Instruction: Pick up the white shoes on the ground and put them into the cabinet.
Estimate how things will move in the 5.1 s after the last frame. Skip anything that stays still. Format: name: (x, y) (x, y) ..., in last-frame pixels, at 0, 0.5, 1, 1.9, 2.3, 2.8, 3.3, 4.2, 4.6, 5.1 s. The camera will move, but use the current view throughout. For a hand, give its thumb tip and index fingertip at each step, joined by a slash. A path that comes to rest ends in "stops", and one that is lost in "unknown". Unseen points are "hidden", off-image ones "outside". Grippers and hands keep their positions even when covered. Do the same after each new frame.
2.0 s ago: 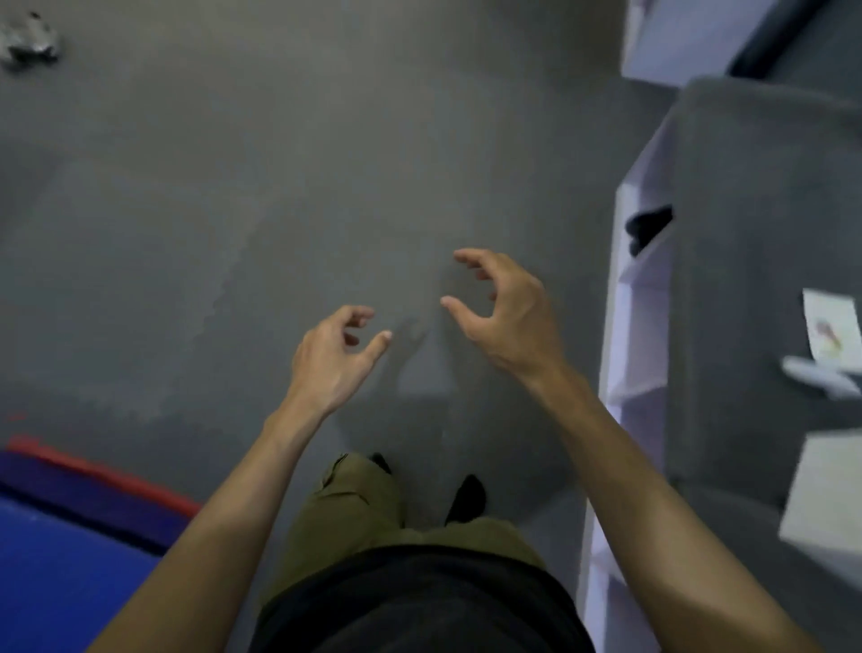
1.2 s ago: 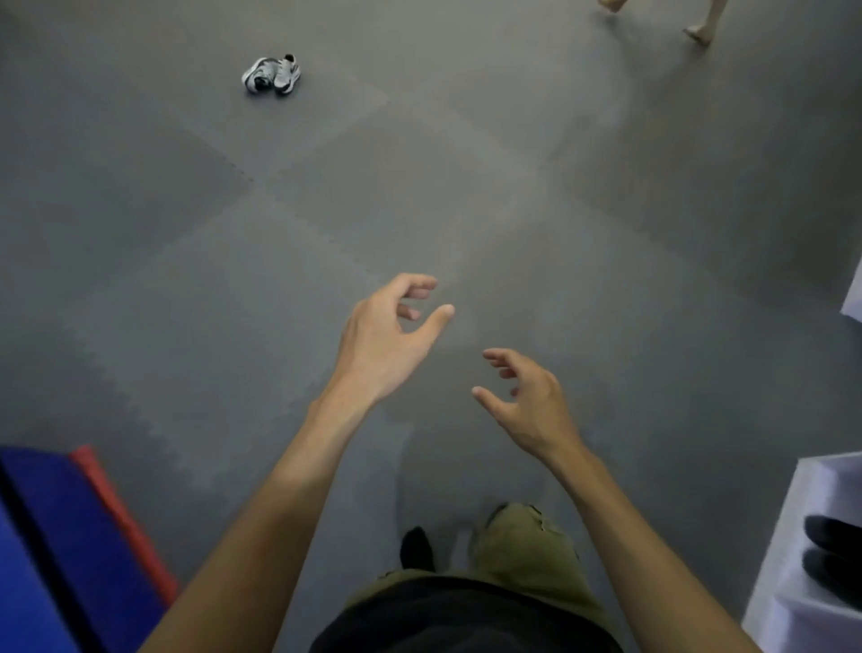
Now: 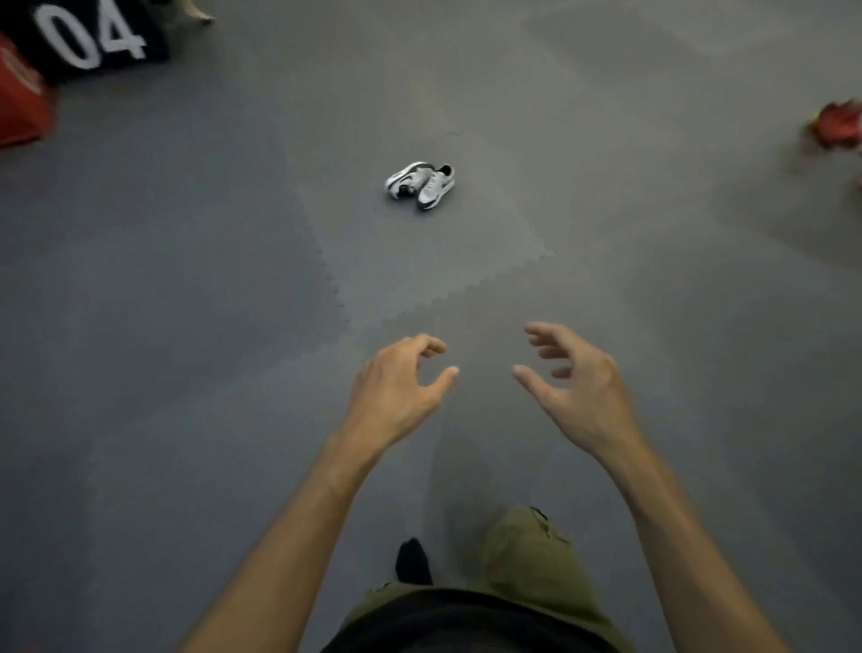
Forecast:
white and black sneaker: (408, 180) (408, 180) (408, 180) (408, 180) (408, 180) (408, 180) (409, 165) (409, 165) (386, 107) (330, 34)
white and black sneaker: (436, 187) (436, 187) (436, 187) (436, 187) (436, 187) (436, 185) (433, 167) (429, 166) (407, 98) (345, 15)
left hand: (459, 358)/(448, 341) (481, 116)/(470, 111) (436, 41)/(428, 42) (421, 53)/(418, 59) (420, 160)/(414, 164) (412, 197)/(407, 194) (422, 173)/(418, 172) (413, 168)/(414, 178) (390, 105)/(382, 114) (339, 28)/(330, 42)
right hand: (514, 356)/(526, 319) (512, 184)/(515, 164) (471, 74)/(471, 61) (444, 54)/(436, 49) (446, 151)/(436, 149) (445, 179)/(441, 177) (433, 168)/(434, 156) (419, 166)/(422, 170) (392, 93)/(399, 101) (340, 1)/(349, 15)

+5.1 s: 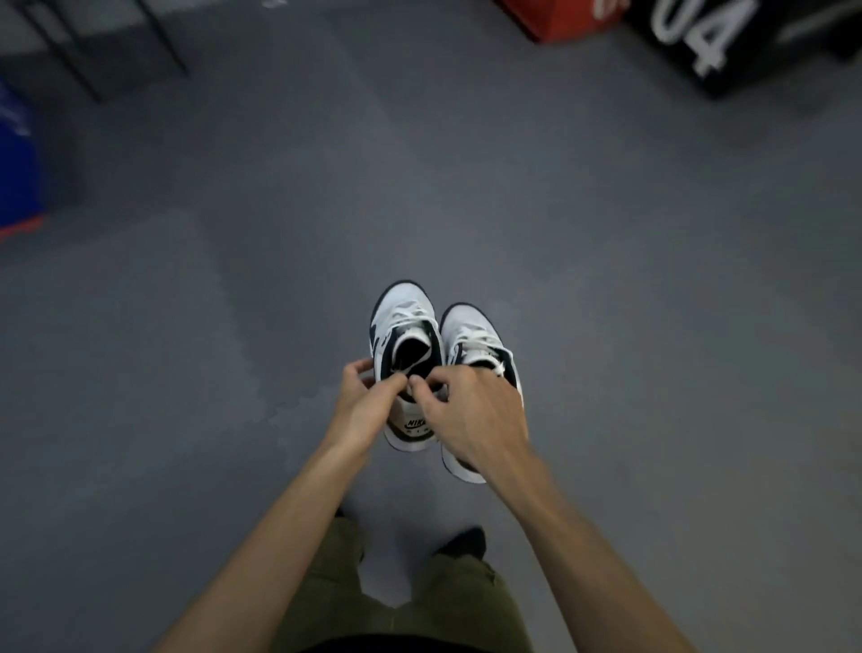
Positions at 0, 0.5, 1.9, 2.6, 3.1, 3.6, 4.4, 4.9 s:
white and black sneaker: (407, 357) outside outside outside outside outside outside outside
white and black sneaker: (480, 377) (18, 335) outside outside outside outside outside outside
left hand: (404, 376)/(381, 360) outside outside outside outside outside outside outside
right hand: (413, 375)/(425, 395) outside outside outside outside outside outside outside

